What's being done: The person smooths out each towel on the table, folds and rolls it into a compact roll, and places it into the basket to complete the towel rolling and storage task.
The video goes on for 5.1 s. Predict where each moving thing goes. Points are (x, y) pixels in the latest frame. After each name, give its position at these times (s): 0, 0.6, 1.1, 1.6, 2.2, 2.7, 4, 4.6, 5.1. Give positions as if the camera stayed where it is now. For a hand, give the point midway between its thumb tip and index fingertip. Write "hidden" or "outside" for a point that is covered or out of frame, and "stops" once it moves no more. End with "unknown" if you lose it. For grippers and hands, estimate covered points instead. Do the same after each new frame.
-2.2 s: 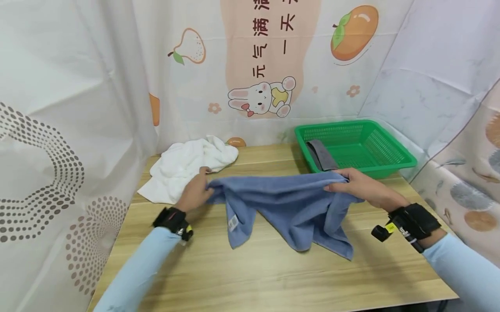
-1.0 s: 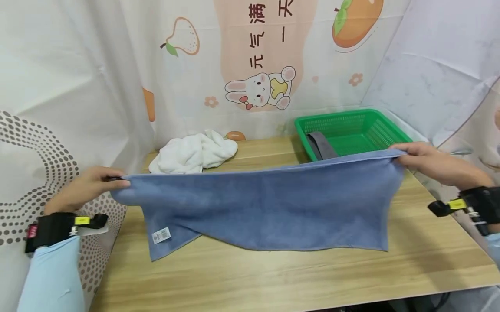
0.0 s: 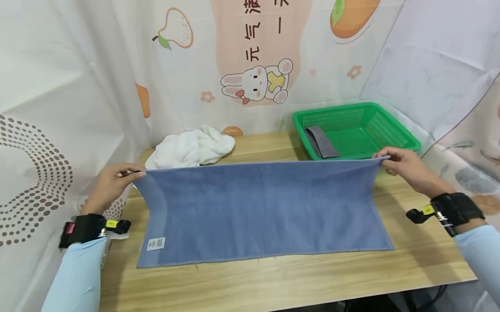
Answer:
blue towel: (264, 211) (267, 229) (264, 228) (271, 237) (267, 223) (281, 221) (269, 200) (267, 195) (268, 191)
left hand: (147, 178) (161, 221) (171, 206) (237, 189) (228, 217) (224, 222) (275, 246) (265, 250) (264, 232)
right hand: (385, 164) (376, 208) (331, 202) (234, 205) (267, 191) (321, 187) unknown

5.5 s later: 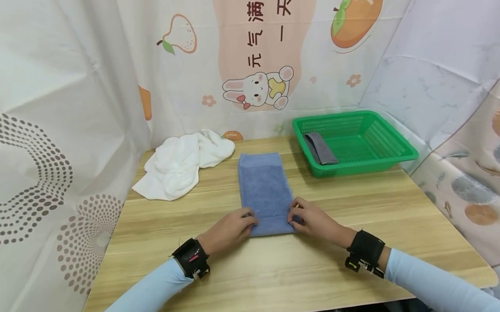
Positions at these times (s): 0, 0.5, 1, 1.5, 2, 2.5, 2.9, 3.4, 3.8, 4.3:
blue towel: (266, 194) (267, 191) (266, 190) (266, 188) (266, 187) (265, 188) (262, 184) (261, 184) (261, 194) (260, 193)
left hand: (260, 228) (261, 230) (259, 216) (259, 217) (258, 213) (257, 205) (257, 205) (254, 205) (253, 198) (254, 208)
right hand: (295, 224) (294, 224) (293, 212) (293, 214) (294, 212) (292, 203) (290, 203) (288, 201) (286, 198) (284, 203)

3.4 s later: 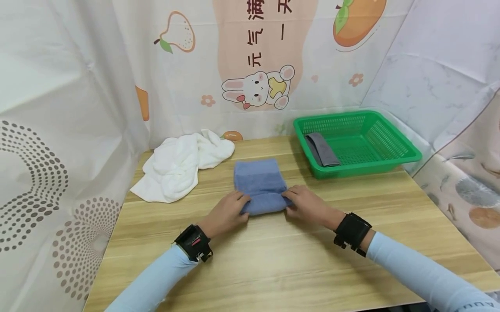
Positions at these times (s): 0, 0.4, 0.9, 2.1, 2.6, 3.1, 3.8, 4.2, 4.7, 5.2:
blue towel: (261, 186) (262, 197) (260, 196) (259, 196) (259, 194) (260, 198) (258, 199) (260, 203) (256, 200) (256, 197)
left hand: (255, 208) (253, 201) (255, 211) (254, 207) (253, 201) (250, 193) (254, 205) (255, 206) (255, 204) (252, 200)
right hand: (289, 203) (287, 200) (285, 206) (282, 201) (281, 197) (280, 192) (272, 202) (271, 203) (268, 204) (265, 200)

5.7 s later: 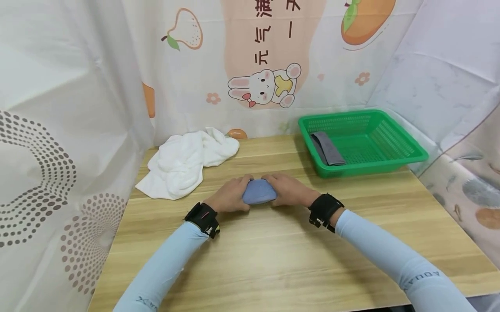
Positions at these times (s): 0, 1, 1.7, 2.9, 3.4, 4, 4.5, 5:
blue towel: (259, 192) (307, 131) (323, 124) (348, 127) (348, 130) (349, 133) stops
left hand: (256, 194) (333, 174) stops
right hand: (271, 193) (327, 137) (343, 128) (368, 132) (368, 135) (367, 139) (368, 142) (366, 145)

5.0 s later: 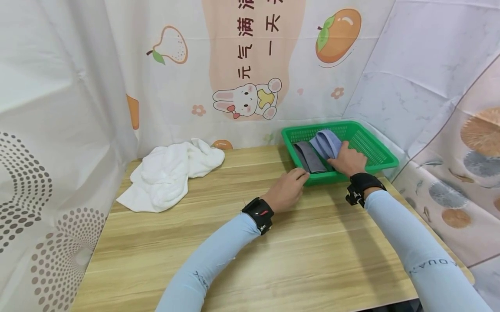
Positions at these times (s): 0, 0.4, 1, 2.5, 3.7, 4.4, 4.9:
white towel: (167, 172) (167, 172) (167, 172) (167, 172) (179, 171) (203, 209) (226, 203)
left hand: (311, 180) (311, 180) (311, 180) (311, 179) (183, 191) (182, 192) (161, 169)
right hand: (344, 153) (343, 153) (341, 154) (337, 155) (295, 169) (246, 178) (244, 206)

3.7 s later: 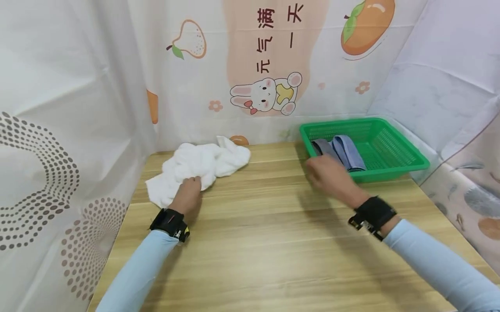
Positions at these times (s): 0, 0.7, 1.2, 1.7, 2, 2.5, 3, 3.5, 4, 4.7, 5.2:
white towel: (195, 167) (218, 207) (242, 201) (238, 194) (244, 196) (281, 202) (295, 220) (289, 200) (271, 227) (266, 222) (271, 225)
left hand: (200, 187) (199, 188) (178, 166) (205, 201) (203, 203) (182, 198) (177, 202) (107, 164) (106, 154) (140, 198) (141, 222)
right hand: (314, 168) (263, 176) (260, 204) (279, 198) (302, 201) (376, 169) (393, 161) (437, 145) (413, 133) (392, 188) (417, 164)

